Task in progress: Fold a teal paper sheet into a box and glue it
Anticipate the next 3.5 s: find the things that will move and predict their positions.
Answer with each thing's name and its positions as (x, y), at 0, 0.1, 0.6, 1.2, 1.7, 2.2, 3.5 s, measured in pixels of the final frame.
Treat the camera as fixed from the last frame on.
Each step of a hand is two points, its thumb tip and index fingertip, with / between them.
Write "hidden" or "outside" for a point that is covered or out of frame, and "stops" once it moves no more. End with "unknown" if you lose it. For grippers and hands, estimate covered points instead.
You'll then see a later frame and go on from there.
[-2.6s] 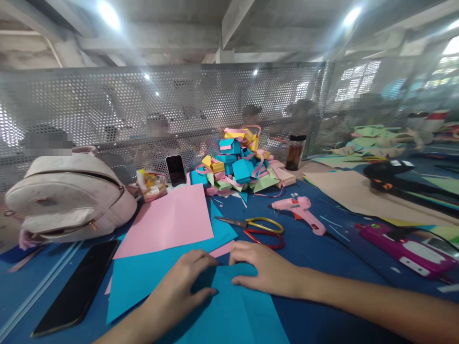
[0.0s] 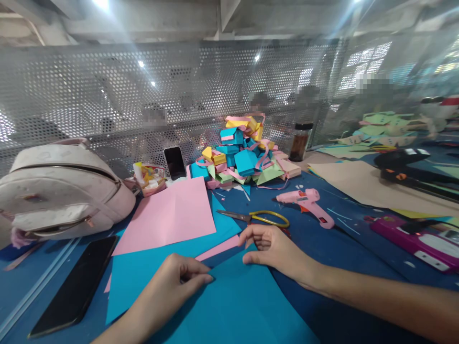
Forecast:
teal paper sheet with creases: (237, 304) (237, 304) (229, 277) (230, 257) (226, 245) (227, 250) (237, 292)
left hand: (214, 272)/(215, 285) (214, 273)/(215, 282) (191, 247)/(191, 244) (190, 238)/(179, 246) (181, 236)/(173, 242) (185, 236)/(178, 238) (184, 279)/(200, 245)
right hand: (239, 263)/(240, 246) (239, 262)/(239, 246) (252, 218)/(254, 215) (256, 212)/(262, 206) (259, 213)/(266, 205) (258, 213)/(263, 204) (248, 235)/(245, 225)

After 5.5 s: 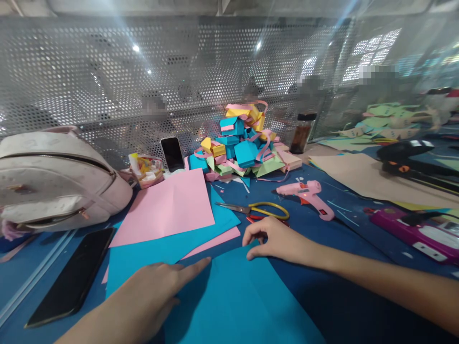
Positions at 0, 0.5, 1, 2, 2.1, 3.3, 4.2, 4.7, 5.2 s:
teal paper sheet with creases: (238, 304) (237, 304) (237, 304) (229, 291) (229, 291) (225, 298) (219, 298) (221, 297) (224, 296)
right hand: (245, 260)/(245, 249) (245, 260)/(246, 249) (244, 257)/(243, 248) (249, 232)/(230, 230) (251, 232)/(229, 228) (241, 274)/(230, 276) outside outside outside

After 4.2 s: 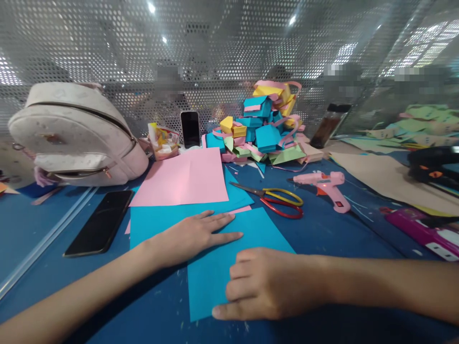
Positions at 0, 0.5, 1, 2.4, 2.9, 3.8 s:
teal paper sheet with creases: (233, 256) (236, 255) (239, 255) (240, 260) (242, 263) (246, 260)
left hand: (216, 239)/(242, 235) (217, 243)/(242, 237) (212, 235)/(247, 233) (215, 236)/(249, 236) (209, 233)/(251, 239) (237, 302)/(246, 286)
right hand: (236, 308)/(219, 312) (210, 321)/(188, 324) outside/(255, 293) outside/(259, 284) outside/(295, 293) unknown

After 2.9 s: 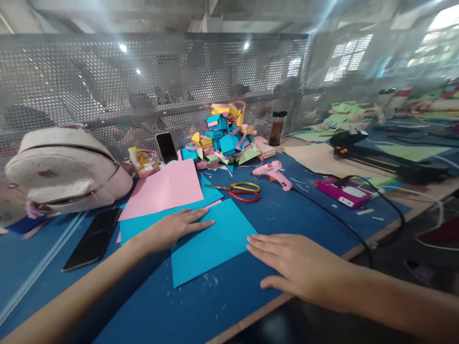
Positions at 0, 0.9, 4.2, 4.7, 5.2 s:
teal paper sheet with creases: (209, 239) (207, 233) (202, 226) (197, 226) (199, 215)
left hand: (186, 225)/(215, 221) (201, 260)/(210, 251) unknown

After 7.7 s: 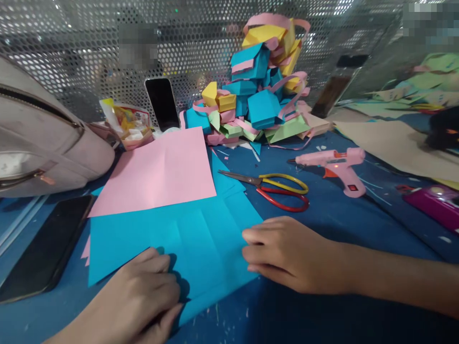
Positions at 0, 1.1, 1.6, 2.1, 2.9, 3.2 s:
left hand: (177, 296)/(165, 324) (185, 312)/(216, 296) unknown
right hand: (249, 266)/(263, 267) (249, 265)/(259, 265) (249, 266)/(258, 266) (249, 272)/(257, 265) (227, 278)/(239, 275) (229, 272)/(239, 276)

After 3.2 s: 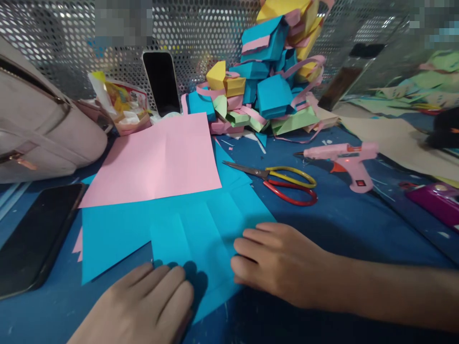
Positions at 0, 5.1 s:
teal paper sheet with creases: (204, 248) (222, 256)
left hand: (190, 303)/(187, 310) outside
right hand: (238, 267)/(248, 270) (293, 266)/(290, 256)

